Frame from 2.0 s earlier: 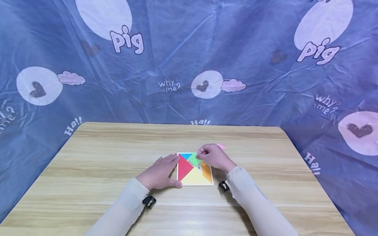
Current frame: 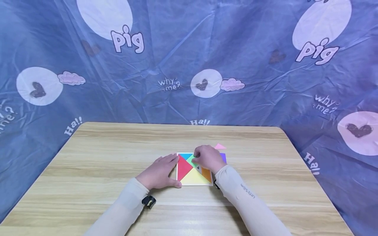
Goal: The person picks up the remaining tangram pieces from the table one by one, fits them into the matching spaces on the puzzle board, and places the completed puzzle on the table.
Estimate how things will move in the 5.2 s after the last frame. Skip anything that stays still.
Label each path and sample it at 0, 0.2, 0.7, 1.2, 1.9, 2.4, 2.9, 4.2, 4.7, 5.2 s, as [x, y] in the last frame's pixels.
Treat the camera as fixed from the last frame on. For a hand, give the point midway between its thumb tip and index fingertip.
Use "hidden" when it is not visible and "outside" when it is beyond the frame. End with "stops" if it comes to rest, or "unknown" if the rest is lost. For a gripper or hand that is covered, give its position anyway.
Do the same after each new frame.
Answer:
small pink triangle tangram piece: [219, 147] [219, 147] [219, 147] [219, 147] [219, 147] [219, 147] [219, 147] [214, 151] [217, 157] [218, 158]
right hand: [197, 162] [197, 163] [200, 158] [218, 144] [223, 155] [222, 159] [227, 159] [221, 157] [222, 159] [221, 161]

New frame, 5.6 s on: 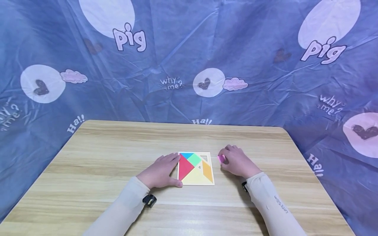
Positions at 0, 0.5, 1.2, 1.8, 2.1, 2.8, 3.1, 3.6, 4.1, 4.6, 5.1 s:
small pink triangle tangram piece: [222, 159] [221, 159] [223, 160] [208, 160] [202, 162] [200, 167] stops
right hand: [226, 164] [226, 162] [227, 157] [216, 157] [209, 159] [205, 162] [206, 164] [205, 167] [205, 173] [206, 176] [209, 175]

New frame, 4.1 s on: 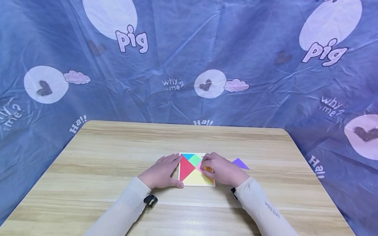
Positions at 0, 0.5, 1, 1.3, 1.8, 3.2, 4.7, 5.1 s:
purple triangle tangram piece: [239, 164] [239, 164] [239, 164] [239, 164] [239, 164] [236, 163] [231, 158] [226, 151]
right hand: [206, 174] [207, 176] [209, 175] [210, 174] [208, 176] [244, 166] [239, 156] [234, 152]

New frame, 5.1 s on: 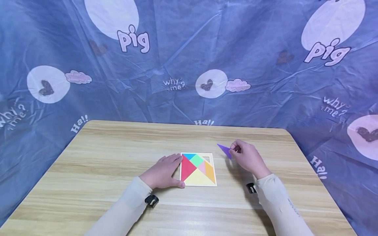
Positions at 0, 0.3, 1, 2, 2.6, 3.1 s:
purple triangle tangram piece: [227, 151] [218, 150] [208, 157] stops
right hand: [235, 152] [228, 151] [215, 156] [213, 156] [214, 158] [213, 159]

